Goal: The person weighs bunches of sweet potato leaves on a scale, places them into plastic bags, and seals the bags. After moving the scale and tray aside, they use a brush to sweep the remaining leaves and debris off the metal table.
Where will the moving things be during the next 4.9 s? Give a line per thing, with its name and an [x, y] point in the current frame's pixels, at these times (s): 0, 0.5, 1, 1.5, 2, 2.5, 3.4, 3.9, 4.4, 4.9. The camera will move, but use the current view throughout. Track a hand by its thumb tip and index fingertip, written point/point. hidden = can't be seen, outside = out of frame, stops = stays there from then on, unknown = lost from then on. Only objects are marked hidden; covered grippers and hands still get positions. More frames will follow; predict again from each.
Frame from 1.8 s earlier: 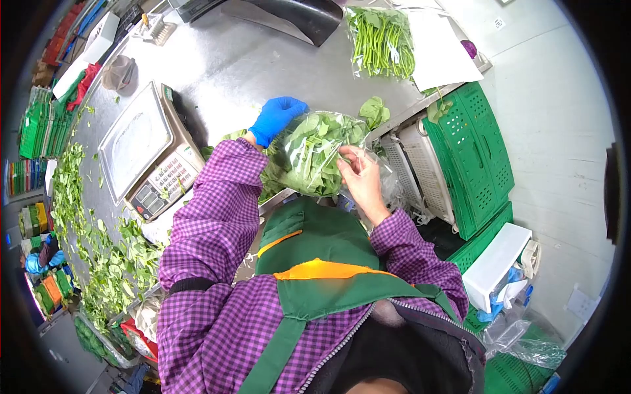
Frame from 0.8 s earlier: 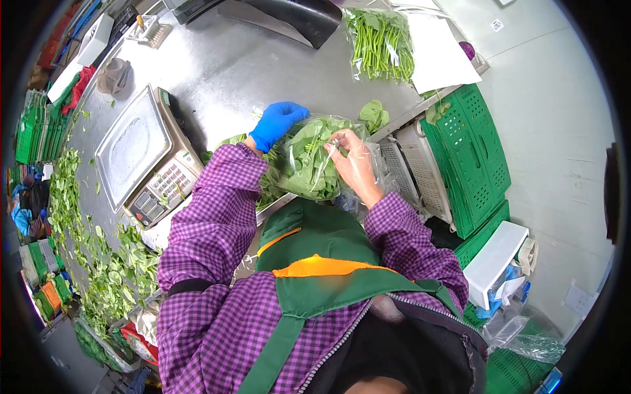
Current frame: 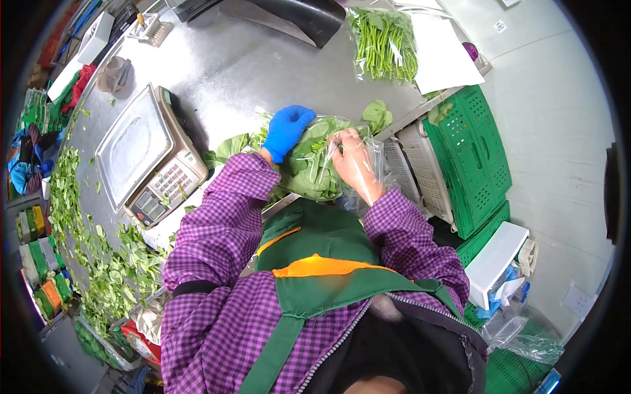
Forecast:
clear plastic bag of sweet potato leaves: [315, 158] [322, 157] [321, 160] [314, 157] [302, 158] [299, 157] [295, 161] [298, 161] [299, 163] [300, 166]
left hand: [312, 115]/[311, 117] [306, 108]/[310, 108] [293, 100]/[298, 95] [302, 110]/[305, 103] [286, 115]/[290, 117] [284, 117]/[288, 121] [280, 124]/[284, 127] [281, 124]/[285, 127] [283, 131]/[287, 133] [288, 138]/[292, 139]
right hand: [334, 145]/[336, 139] [371, 160]/[369, 159] [408, 197]/[409, 188] [358, 158]/[352, 141] [334, 169]/[331, 160] [329, 149]/[325, 127] [322, 168]/[318, 158] [318, 147]/[315, 137] [316, 149]/[315, 143] [319, 158]/[316, 149]

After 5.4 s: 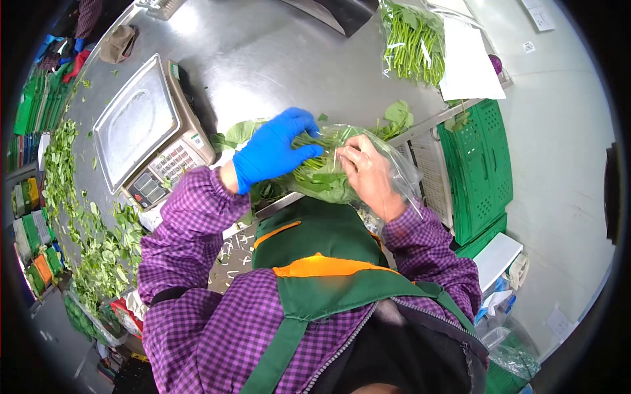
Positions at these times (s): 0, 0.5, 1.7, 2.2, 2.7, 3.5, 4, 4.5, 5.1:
clear plastic bag of sweet potato leaves: [323, 167] [319, 162] [322, 169] [332, 166] [339, 163] stops
left hand: [313, 139]/[311, 130] [315, 137]/[317, 133] [326, 147]/[327, 144] [321, 145]/[323, 140] [321, 136]/[321, 132] [327, 120]/[325, 118] [331, 127]/[329, 122] [330, 142]/[330, 125] [332, 127]/[334, 118]
right hand: [344, 157]/[339, 151] [339, 151]/[336, 143] [341, 157]/[340, 151] [366, 153]/[368, 147] [418, 181]/[416, 172] [386, 159]/[373, 139] [378, 156]/[372, 141] [373, 132]/[370, 127] [356, 162]/[357, 141]

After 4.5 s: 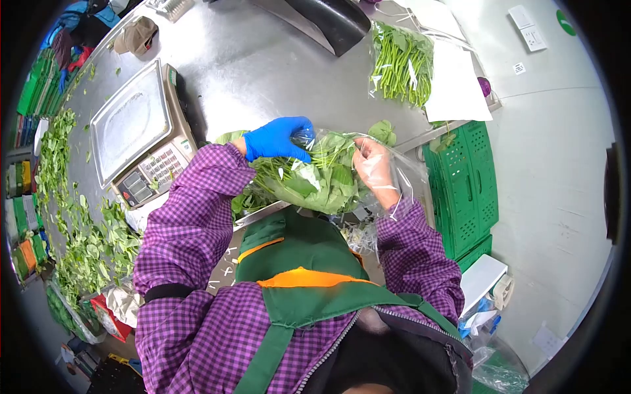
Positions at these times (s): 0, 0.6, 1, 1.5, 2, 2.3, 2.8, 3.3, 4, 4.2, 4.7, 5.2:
clear plastic bag of sweet potato leaves: [317, 172] [315, 173] [313, 171] [315, 169] [329, 161] [337, 165] [347, 173] [351, 167] [332, 162] [334, 163] [335, 166] [333, 170]
left hand: [310, 156]/[311, 140] [313, 142]/[316, 133] [315, 122]/[317, 126] [313, 150]/[322, 126] [328, 167]/[327, 128] [326, 158]/[326, 125] [343, 140]/[348, 128] [338, 140]/[351, 129] [315, 242]/[319, 238] [312, 246]/[316, 239] [317, 254]/[319, 252] [308, 265]/[308, 242]
right hand: [353, 149]/[351, 144] [333, 177]/[335, 157] [329, 168]/[335, 154] [344, 145]/[348, 144] [370, 199]/[361, 204] [397, 221]/[389, 228] [416, 221]/[410, 222] [395, 208]/[380, 184] [384, 218]/[382, 203] [387, 214]/[387, 200] [392, 214]/[392, 205] [393, 207]/[398, 191]

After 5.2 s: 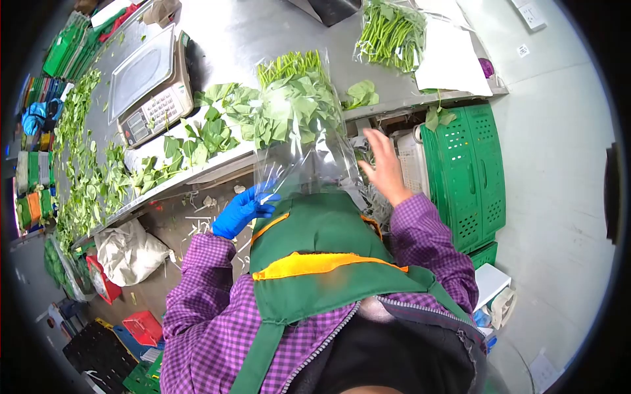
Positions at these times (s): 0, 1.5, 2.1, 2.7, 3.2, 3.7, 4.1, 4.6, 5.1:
clear plastic bag of sweet potato leaves: [299, 110] [287, 113] [285, 110] [289, 77] [316, 84] [298, 80] [300, 86] [330, 68] [403, 32]
left hand: [258, 203]/[269, 186] [235, 138]/[242, 144] [260, 154]/[250, 111] [232, 79]/[247, 62] [257, 92]/[274, 67] [246, 97]/[265, 77] [279, 144]/[285, 111] [271, 120]/[279, 94] [276, 130]/[285, 111]
right hand: [363, 157]/[366, 135] [325, 103]/[325, 116] [331, 120]/[310, 97] [330, 18]/[323, 30] [373, 23]/[355, 27] [310, 106]/[312, 81] [319, 120]/[319, 90] [352, 96]/[353, 71] [433, 46]/[441, 45]

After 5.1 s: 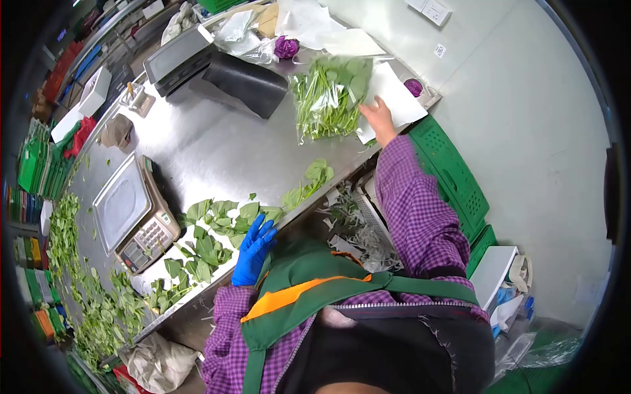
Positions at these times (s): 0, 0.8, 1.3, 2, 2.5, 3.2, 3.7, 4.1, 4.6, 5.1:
wooden-handled knife: hidden hidden hidden hidden [138, 291] [139, 299] [201, 186] [228, 187] stops
small pile of loose leaves: [212, 236] [212, 236] [212, 236] [159, 281] [165, 275] stops
left hand: [262, 240]/[261, 219] [260, 318]/[262, 314] [264, 341]/[266, 339] [211, 358]/[210, 356] [153, 303]/[149, 303] [139, 320]/[132, 309] [175, 301]/[166, 291] [188, 353]/[187, 346] [219, 369]/[222, 363] [213, 368]/[215, 363]
right hand: [360, 106]/[366, 99] [318, 199]/[314, 193] [336, 163]/[337, 159] [176, 284]/[173, 273] [192, 285]/[183, 273] [137, 308]/[140, 302] [197, 223]/[201, 215] [204, 321]/[201, 322] [208, 268]/[209, 265] [178, 303]/[179, 304]

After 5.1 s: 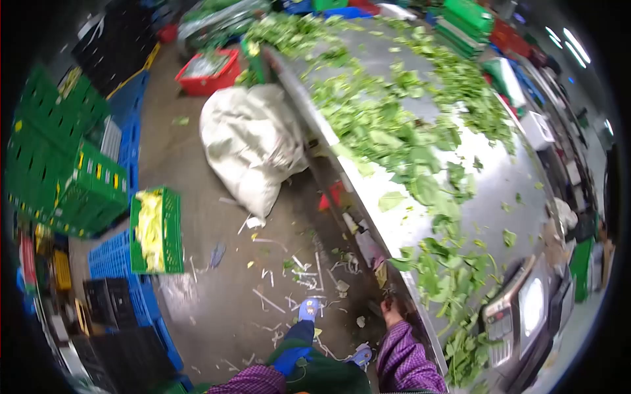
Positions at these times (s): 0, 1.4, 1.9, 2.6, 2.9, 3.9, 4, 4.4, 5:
red hand brush: hidden outside [454, 347] [488, 257] [408, 128] [503, 103] [492, 96] [429, 66] [414, 29]
small pile of loose leaves: [465, 353] [465, 353] [454, 266] [369, 136] [362, 105] [336, 77] [330, 81] [330, 79] [317, 67]
scattered leaves and stem scraps: [399, 118] [399, 118] [399, 118] [399, 118] [399, 118] [399, 118] [399, 118] [405, 58] [346, 48]
left hand: [306, 351]/[311, 350] [460, 283]/[466, 253] [436, 318]/[452, 282] [369, 202]/[357, 142] [369, 155]/[377, 115] [337, 101]/[338, 79] [329, 101]/[335, 81] [321, 82]/[338, 67] [300, 67]/[315, 59]
right hand: [391, 297]/[389, 297] outside outside/[423, 393] [443, 295]/[462, 293] [400, 188]/[415, 175] [486, 122]/[496, 126] [481, 116]/[491, 116] [434, 79]/[440, 72] [415, 48]/[422, 45]

